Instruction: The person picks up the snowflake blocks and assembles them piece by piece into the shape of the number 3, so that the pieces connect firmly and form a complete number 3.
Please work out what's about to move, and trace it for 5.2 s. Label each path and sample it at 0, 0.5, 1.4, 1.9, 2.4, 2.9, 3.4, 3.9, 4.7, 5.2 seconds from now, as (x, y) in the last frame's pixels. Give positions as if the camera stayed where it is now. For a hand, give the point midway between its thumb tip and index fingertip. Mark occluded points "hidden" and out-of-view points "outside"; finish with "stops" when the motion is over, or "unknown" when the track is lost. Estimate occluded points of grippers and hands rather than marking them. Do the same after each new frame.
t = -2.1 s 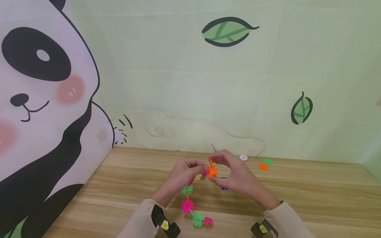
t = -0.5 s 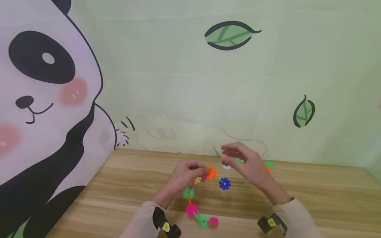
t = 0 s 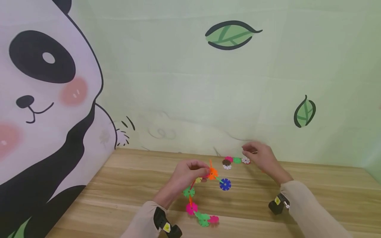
multicolored snowflake block assembly: (193, 194) (192, 195) (194, 197) (195, 198) (195, 200) (194, 200) (194, 200) (194, 199) (201, 199) (219, 196)
white snowflake block: (246, 160) (245, 161) (245, 156) (225, 157) (222, 161) (222, 162) (220, 163) (219, 165) (218, 163) (219, 169)
left hand: (207, 166) (207, 167) (209, 168) (211, 171) (212, 173) (212, 173) (212, 173) (211, 173) (214, 171) (211, 165)
right hand: (237, 148) (238, 158) (238, 153) (221, 152) (217, 155) (217, 155) (216, 157) (215, 160) (216, 157) (216, 161)

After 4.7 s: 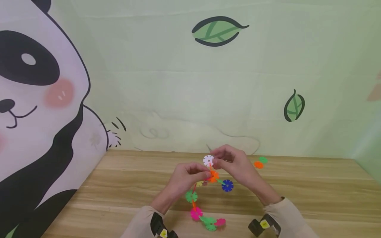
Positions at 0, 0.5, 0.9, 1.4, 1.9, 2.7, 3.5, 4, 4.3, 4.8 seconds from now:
multicolored snowflake block assembly: (194, 197) (212, 193) (212, 195) (211, 194) (210, 194) (210, 194) (211, 196) (208, 197) (206, 198) (204, 196)
white snowflake block: (208, 161) (210, 166) (210, 168) (209, 168) (209, 168) (209, 168) (210, 170) stops
pink snowflake block: (241, 159) (241, 159) (241, 159) (241, 159) (240, 158) (244, 160) (215, 155) (212, 161) stops
right hand: (208, 155) (209, 159) (214, 154) (234, 143) (234, 154) (235, 160) (213, 151) (210, 155) (210, 157) (208, 158)

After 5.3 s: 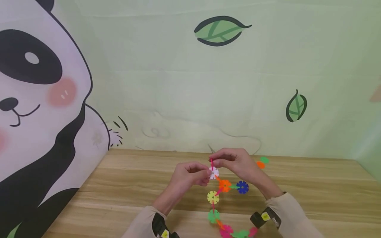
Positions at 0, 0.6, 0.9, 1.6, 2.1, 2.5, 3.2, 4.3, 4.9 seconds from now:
green snowflake block: (232, 156) (232, 156) (232, 156) (232, 156) (231, 157) (232, 161) (216, 153) (211, 160) (211, 162)
right hand: (208, 158) (215, 151) (223, 143) (221, 154) (225, 155) (226, 158) (214, 148) (209, 155) (211, 157)

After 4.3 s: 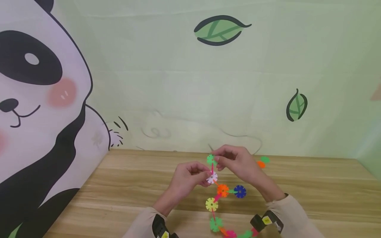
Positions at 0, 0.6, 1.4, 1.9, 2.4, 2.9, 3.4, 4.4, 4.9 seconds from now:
multicolored snowflake block assembly: (213, 204) (220, 201) (229, 200) (228, 200) (228, 201) (228, 201) (228, 202) (230, 203) (227, 206)
white snowflake block: (213, 178) (217, 177) (217, 185) (216, 185) (216, 184) (216, 185) (216, 185) stops
pink snowflake block: (213, 169) (214, 170) (213, 177) (212, 177) (212, 177) (212, 177) (212, 177) stops
green snowflake block: (211, 160) (212, 162) (210, 169) (209, 169) (209, 169) (209, 169) stops
pink snowflake block: (224, 155) (224, 155) (224, 155) (224, 155) (226, 156) (229, 160) (227, 161) (213, 161) (211, 162)
right hand: (209, 155) (211, 157) (222, 146) (221, 147) (220, 154) (223, 158) (224, 156) (210, 155) (211, 157)

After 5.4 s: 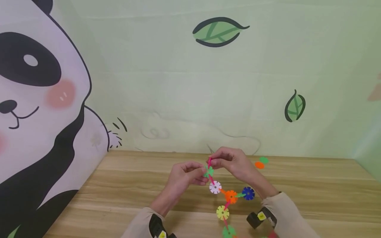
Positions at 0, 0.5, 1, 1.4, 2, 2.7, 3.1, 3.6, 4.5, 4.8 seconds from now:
multicolored snowflake block assembly: (227, 204) (236, 203) (234, 205) (235, 205) (235, 205) (234, 204) (234, 203) (234, 204) (233, 202) (245, 197)
white snowflake block: (215, 187) (221, 191) (219, 192) (219, 192) (219, 192) (218, 191) (218, 190) (219, 191) (218, 189) (229, 190)
pink snowflake block: (212, 180) (216, 185) (214, 186) (214, 186) (214, 186) (214, 185) (214, 184) (214, 184) (214, 183) (222, 185)
green snowflake block: (209, 172) (211, 178) (209, 179) (209, 179) (209, 180) (210, 178) (209, 178) (210, 178) (209, 176) (215, 181)
pink snowflake block: (210, 163) (210, 167) (209, 170) (208, 170) (209, 171) (209, 169) (209, 168) (210, 168) (208, 168) (213, 173)
brown snowflake block: (221, 161) (221, 161) (221, 161) (221, 163) (223, 163) (221, 151) (213, 157) (210, 157) (207, 159) (210, 165)
right hand: (207, 158) (205, 161) (216, 148) (218, 157) (221, 160) (219, 148) (211, 151) (209, 152) (207, 155) (207, 159)

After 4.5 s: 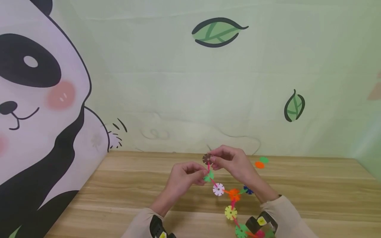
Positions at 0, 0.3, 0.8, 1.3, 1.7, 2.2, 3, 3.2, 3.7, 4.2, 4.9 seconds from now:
multicolored snowflake block assembly: (233, 202) (245, 197) (245, 197) (243, 199) (243, 198) (243, 199) (242, 199) (242, 200) (243, 199) (244, 199) (239, 206)
white snowflake block: (218, 189) (229, 190) (227, 193) (227, 193) (227, 193) (226, 193) (225, 194) (225, 194) (227, 194) (227, 196) (221, 203)
pink snowflake block: (214, 182) (221, 185) (220, 189) (220, 189) (220, 190) (219, 189) (218, 189) (218, 190) (220, 190) (220, 192) (215, 197)
green snowflake block: (209, 176) (215, 181) (214, 185) (212, 185) (212, 185) (212, 185) (211, 186) (211, 186) (213, 186) (213, 187) (208, 190)
pink snowflake block: (208, 168) (213, 173) (211, 178) (211, 177) (211, 177) (210, 177) (210, 178) (210, 178) (210, 178) (210, 179) (208, 181)
brown snowflake block: (207, 159) (210, 165) (209, 169) (208, 169) (208, 169) (207, 169) (207, 169) (207, 169) (208, 169) (208, 171) (207, 173)
green snowflake block: (264, 160) (264, 160) (264, 160) (264, 160) (264, 160) (262, 160) (253, 153) (236, 150) (213, 157) (211, 162) (211, 164)
right hand: (206, 155) (207, 159) (209, 160) (243, 141) (254, 150) (255, 157) (246, 149) (233, 147) (213, 152) (212, 156) (211, 159)

